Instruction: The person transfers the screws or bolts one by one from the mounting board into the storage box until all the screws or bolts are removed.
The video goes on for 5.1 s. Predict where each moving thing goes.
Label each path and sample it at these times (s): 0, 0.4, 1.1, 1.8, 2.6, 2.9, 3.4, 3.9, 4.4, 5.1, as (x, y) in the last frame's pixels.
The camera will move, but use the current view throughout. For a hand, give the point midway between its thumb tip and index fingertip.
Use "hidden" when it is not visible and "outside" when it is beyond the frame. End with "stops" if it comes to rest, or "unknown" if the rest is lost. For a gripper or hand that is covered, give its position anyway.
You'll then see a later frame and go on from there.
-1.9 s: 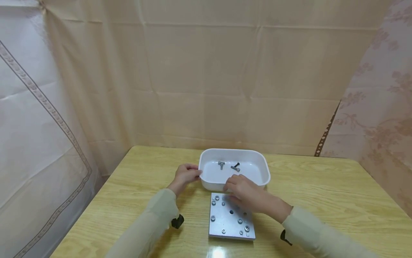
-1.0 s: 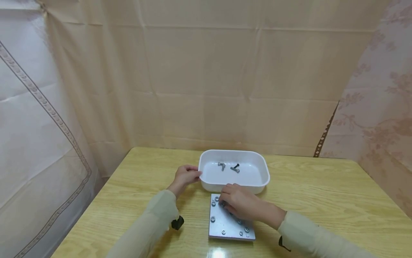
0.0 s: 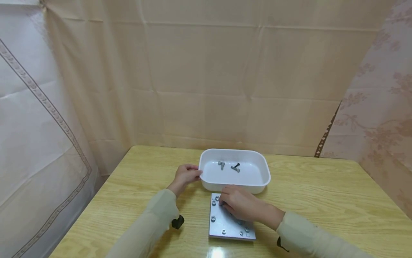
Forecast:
small silver bolt: hidden hidden hidden hidden (223, 203) (224, 201) (229, 184) (234, 173) (231, 162) (227, 172)
right hand: (221, 205) (221, 205) (221, 205) (221, 204) (222, 202) (223, 200) (229, 184) (233, 173) (231, 161) (230, 157)

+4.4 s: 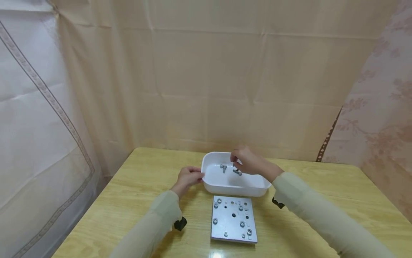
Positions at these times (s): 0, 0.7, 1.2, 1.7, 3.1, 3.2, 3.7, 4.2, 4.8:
small silver bolt: (234, 164) (229, 174) stops
right hand: (234, 163) (232, 159) (230, 170) (222, 186) (217, 202) stops

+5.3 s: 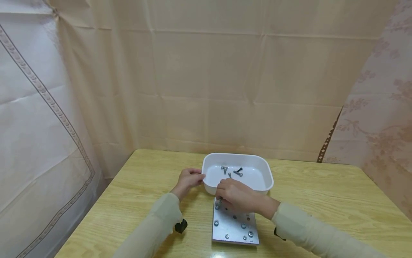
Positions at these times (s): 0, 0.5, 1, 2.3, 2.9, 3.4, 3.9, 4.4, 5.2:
large silver bolt: (220, 199) (225, 188) (231, 173) (251, 166) (251, 180) stops
right hand: (219, 200) (223, 188) (230, 174) (247, 167) (246, 162) (246, 172) (247, 195) (249, 214) (250, 231)

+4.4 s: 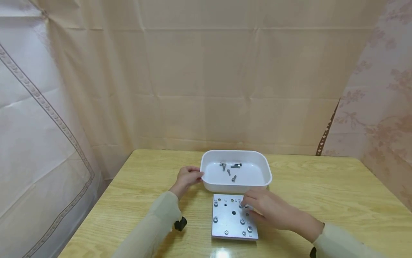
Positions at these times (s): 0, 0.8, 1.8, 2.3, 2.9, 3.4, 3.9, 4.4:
large silver bolt: (250, 229) hidden (248, 229) (248, 229) (248, 230) (248, 229) (248, 228) (247, 203)
right hand: (246, 210) (247, 227) (246, 230) (246, 231) (248, 231) (247, 230) (247, 229) (248, 204)

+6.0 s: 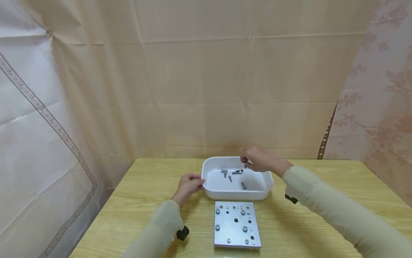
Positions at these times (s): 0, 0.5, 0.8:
large silver bolt: (245, 165) (248, 174) (248, 174)

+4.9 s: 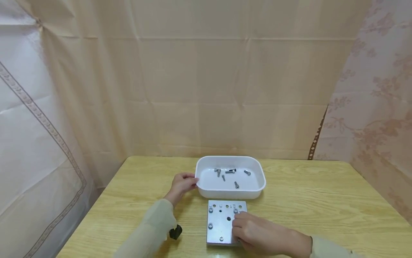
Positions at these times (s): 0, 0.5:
small silver bolt: (238, 238) (236, 225)
right hand: (238, 239) (237, 225)

